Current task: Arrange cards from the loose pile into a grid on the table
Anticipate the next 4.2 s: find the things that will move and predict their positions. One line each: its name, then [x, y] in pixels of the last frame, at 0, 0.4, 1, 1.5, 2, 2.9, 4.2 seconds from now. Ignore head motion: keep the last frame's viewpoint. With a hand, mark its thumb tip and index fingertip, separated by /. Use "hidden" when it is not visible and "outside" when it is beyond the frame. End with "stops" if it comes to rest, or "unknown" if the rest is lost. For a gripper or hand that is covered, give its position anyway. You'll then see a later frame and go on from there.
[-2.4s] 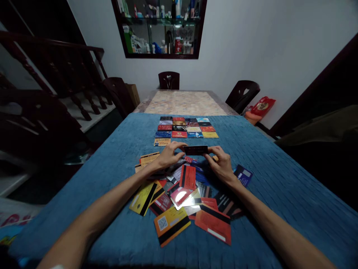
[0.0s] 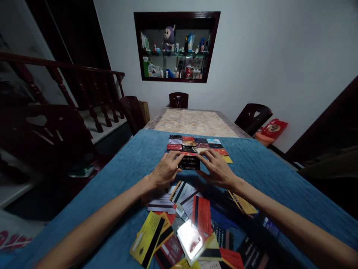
black card: [190, 163] [184, 150] [179, 139] [179, 136] [177, 136] [176, 136] [175, 139]
left hand: [179, 169]/[187, 155] [175, 157]/[182, 147] [173, 143]/[177, 138] [172, 139]/[176, 135] [171, 138]/[176, 136] [171, 138]/[175, 136] [160, 169]/[165, 165]
right hand: [197, 168]/[192, 156] [189, 157]/[185, 146] [184, 144]/[181, 137] [183, 138]/[180, 135] [182, 138]/[179, 136] [181, 137]/[179, 137] [169, 171]/[164, 167]

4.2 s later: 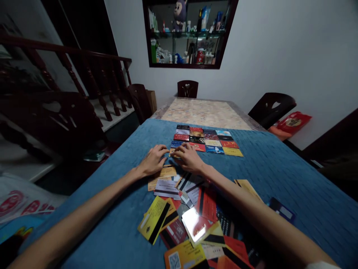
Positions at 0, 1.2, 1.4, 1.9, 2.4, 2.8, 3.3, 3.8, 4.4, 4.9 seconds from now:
tan VIP card: [167, 172] [172, 173] [175, 173] [177, 171] [175, 170] [174, 170] [175, 168] [178, 167] [176, 170] [174, 169]
left hand: [166, 158]/[171, 154] [166, 177]/[171, 170] [169, 178]/[173, 171] [171, 176]/[175, 176] [168, 168]/[173, 170] [166, 166]/[170, 170] [165, 166]/[170, 169] [167, 171]/[172, 171] [168, 168]/[170, 169] [164, 169]/[165, 170]
right hand: [175, 160]/[171, 155] [183, 173]/[176, 167] [187, 171]/[181, 166] [186, 179]/[175, 168] [182, 171]/[179, 171] [185, 171]/[182, 171] [184, 169]/[182, 169] [183, 164]/[179, 162] [178, 170]/[174, 167] [182, 171]/[177, 167]

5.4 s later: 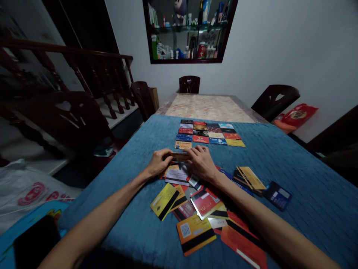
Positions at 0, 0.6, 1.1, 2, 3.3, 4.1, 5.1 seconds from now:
tan VIP card: [180, 156] [179, 155] [180, 154] [184, 142] stops
left hand: [172, 157]/[174, 157] [169, 154]/[173, 155] [171, 154]/[173, 153] [176, 145]/[179, 139] [177, 148]/[179, 148] [177, 147]/[180, 148] [204, 170]/[203, 169]
right hand: [187, 160]/[183, 152] [187, 157]/[184, 150] [189, 156]/[184, 148] [189, 147]/[189, 139] [189, 149]/[188, 146] [190, 149]/[188, 148] [194, 132]/[190, 135]

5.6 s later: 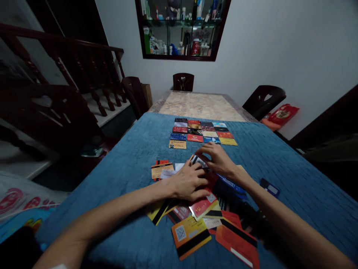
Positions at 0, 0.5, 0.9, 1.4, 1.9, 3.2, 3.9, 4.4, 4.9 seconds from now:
red card with black stripe: [210, 180] [205, 175] [204, 176] [206, 175] [208, 169] [211, 166] [219, 163] [215, 166] [210, 165]
left hand: [209, 196]/[206, 187] [204, 185]/[200, 179] [202, 183]/[199, 174] [201, 180]/[197, 179] [194, 166]/[200, 169] [193, 161]/[199, 163] [198, 166]/[203, 166] [196, 162]/[200, 155] [195, 162]/[199, 161]
right hand: [198, 154]/[194, 157] [208, 180]/[201, 171] [208, 179]/[201, 170] [211, 178]/[203, 171] [215, 170]/[209, 165] [215, 170]/[212, 163] [218, 167]/[212, 165] [221, 164]/[215, 162] [213, 166]/[209, 158]

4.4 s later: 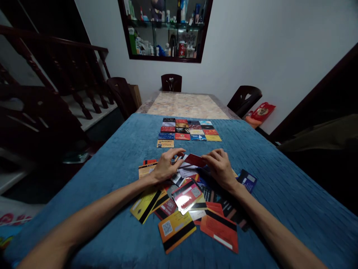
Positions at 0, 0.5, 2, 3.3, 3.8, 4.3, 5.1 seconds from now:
red card with black stripe: [195, 161] [190, 160] [193, 145] [182, 118] stops
left hand: [182, 160]/[186, 152] [181, 160]/[185, 159] [181, 154]/[189, 139] [178, 120]/[179, 118] [178, 122]/[179, 121] [178, 122]/[178, 122] [175, 130]/[177, 130]
right hand: [205, 160]/[200, 158] [198, 162]/[194, 155] [200, 151]/[194, 139] [186, 120]/[183, 118] [186, 121]/[183, 121] [187, 121]/[183, 121] [190, 129]/[187, 129]

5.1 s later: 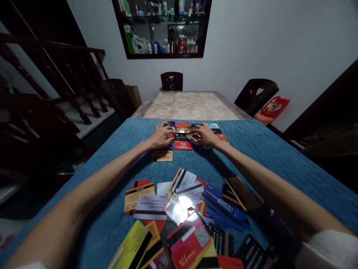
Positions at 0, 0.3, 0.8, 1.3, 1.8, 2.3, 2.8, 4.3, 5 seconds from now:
pale lavender card with dark stripe: [190, 195] [190, 195] [190, 195] [190, 195] [190, 195] [192, 196] [191, 188] [191, 185] [190, 180]
left hand: [173, 138]/[176, 137] [174, 158]/[178, 155] [182, 190]/[187, 184] [189, 215]/[188, 194] [188, 211]/[190, 193] [183, 206]/[179, 202] [179, 190]/[179, 193] [184, 188]/[193, 187] [180, 183]/[183, 183]
right hand: [192, 135]/[189, 135] [192, 151]/[188, 150] [195, 183]/[190, 180] [197, 209]/[191, 192] [196, 204]/[189, 190] [196, 206]/[191, 190] [200, 191]/[195, 188] [203, 186]/[197, 178] [204, 185]/[198, 183]

